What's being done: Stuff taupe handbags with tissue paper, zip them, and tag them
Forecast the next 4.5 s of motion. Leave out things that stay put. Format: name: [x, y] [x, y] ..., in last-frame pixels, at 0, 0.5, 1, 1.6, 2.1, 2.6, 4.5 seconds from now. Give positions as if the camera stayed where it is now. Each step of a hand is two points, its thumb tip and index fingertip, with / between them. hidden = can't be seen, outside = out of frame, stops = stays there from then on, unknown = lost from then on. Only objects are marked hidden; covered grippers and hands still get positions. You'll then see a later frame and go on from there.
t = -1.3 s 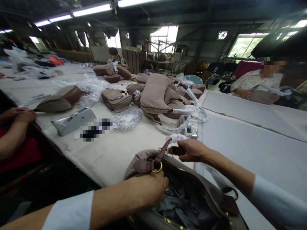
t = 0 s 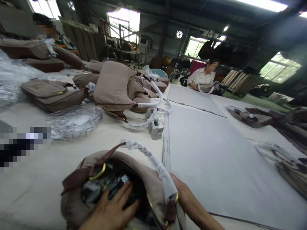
taupe handbag with wrapped handle: [122, 192] [115, 170] [117, 166] stops
white tissue paper sheet: [221, 160] [217, 158] [215, 156] [218, 153] [212, 149] [206, 145] [179, 145]
right hand: [174, 174]/[164, 171] [195, 181]/[198, 185] [201, 183]/[196, 185] [199, 179]/[199, 184] unknown

